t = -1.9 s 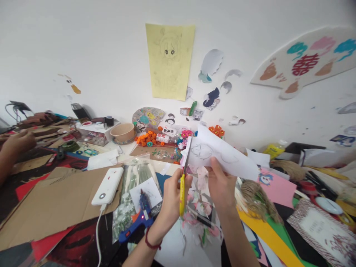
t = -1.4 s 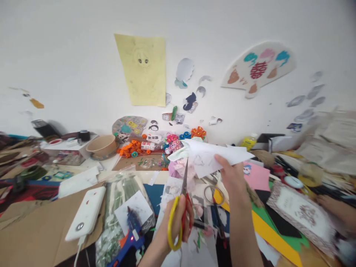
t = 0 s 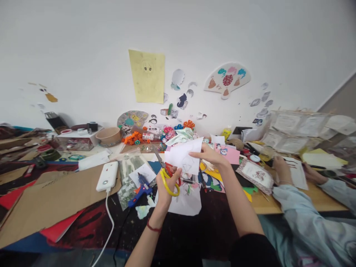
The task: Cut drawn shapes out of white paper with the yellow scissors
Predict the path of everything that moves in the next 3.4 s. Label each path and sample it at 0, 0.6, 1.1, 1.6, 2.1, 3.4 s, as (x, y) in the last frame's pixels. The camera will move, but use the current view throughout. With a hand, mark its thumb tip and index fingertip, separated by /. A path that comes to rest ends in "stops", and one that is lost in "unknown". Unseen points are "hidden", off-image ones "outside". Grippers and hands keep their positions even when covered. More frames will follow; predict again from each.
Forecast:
yellow and red scissors: (166, 173) (163, 148) (168, 155) (167, 153) (169, 152) (162, 154)
white paper with pencil drawings: (184, 156) (186, 142) (196, 130) (185, 132) (188, 134) (179, 141)
left hand: (181, 168)/(174, 173) (175, 145)/(170, 149) (171, 158)/(168, 151) (170, 157)/(167, 150) (169, 158)/(168, 149) (173, 148)/(167, 151)
right hand: (190, 154)/(191, 152) (186, 140)/(185, 144) (190, 134)/(191, 130) (183, 139)/(184, 134) (182, 140)/(183, 133) (183, 147)/(180, 144)

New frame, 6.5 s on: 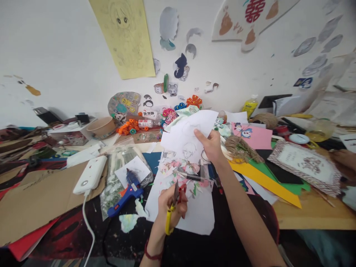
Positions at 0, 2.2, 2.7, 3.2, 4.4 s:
yellow and red scissors: (174, 203) (154, 182) (162, 162) (184, 169) (183, 170)
white paper with pencil drawings: (189, 138) (186, 139) (188, 133) (200, 132) (196, 136)
left hand: (184, 208)/(183, 202) (172, 172)/(172, 174) (171, 153)/(166, 156) (180, 167)/(179, 170) (179, 166)/(177, 170)
right hand: (195, 131)/(194, 128) (200, 131)/(195, 126) (199, 129)/(196, 125) (208, 128)/(203, 126) (205, 131)/(201, 130)

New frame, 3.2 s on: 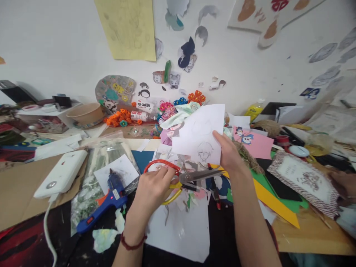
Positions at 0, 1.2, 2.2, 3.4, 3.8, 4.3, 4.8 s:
yellow and red scissors: (179, 179) (178, 180) (178, 179) (179, 182) (179, 181) (177, 180) (172, 175)
white paper with pencil drawings: (202, 135) (198, 139) stops
left hand: (174, 176)/(173, 178) (174, 175)/(171, 179) (173, 175)/(171, 179) (171, 178)/(172, 182) (170, 177)/(172, 182) (167, 176)/(171, 180) (165, 173)/(166, 177)

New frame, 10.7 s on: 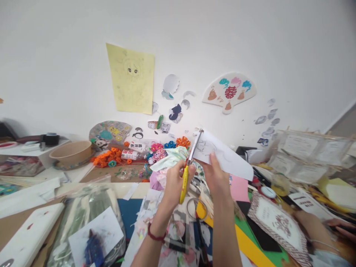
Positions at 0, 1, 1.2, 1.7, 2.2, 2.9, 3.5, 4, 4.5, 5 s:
yellow and red scissors: (187, 165) (179, 163) (176, 160) (173, 161) (172, 164) (154, 208) outside outside outside outside
white paper with pencil drawings: (221, 154) (221, 161) (221, 162) (211, 169) (209, 157) (225, 177) (190, 240) (211, 238) (208, 238) (207, 248)
left hand: (195, 165)/(188, 176) (181, 157)/(188, 173) (175, 155)/(184, 170) (197, 169)/(184, 174) (193, 164)/(184, 172) (162, 221)/(151, 197) outside outside outside outside

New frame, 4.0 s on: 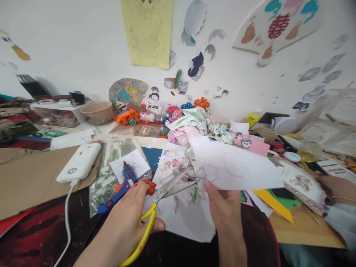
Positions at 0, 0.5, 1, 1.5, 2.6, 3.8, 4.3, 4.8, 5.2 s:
yellow and red scissors: (155, 201) (164, 196) (162, 199) (169, 203) (170, 202) (170, 201) stops
white paper with pencil drawings: (233, 166) (227, 171) (225, 176) (222, 178) (223, 179) (223, 179) (219, 180) (216, 180) (214, 180)
left hand: (155, 217)/(154, 194) (164, 210)/(163, 194) (164, 213)/(161, 197) (173, 220)/(168, 201) (173, 214)/(171, 198) (174, 208)/(166, 203) (172, 207)/(167, 200) (169, 207)/(167, 199) (169, 209)/(166, 201)
right hand: (208, 181)/(226, 160) (203, 187)/(217, 167) (198, 192)/(202, 175) (196, 194)/(202, 174) (195, 194)/(205, 175) (195, 195)/(202, 176) unknown

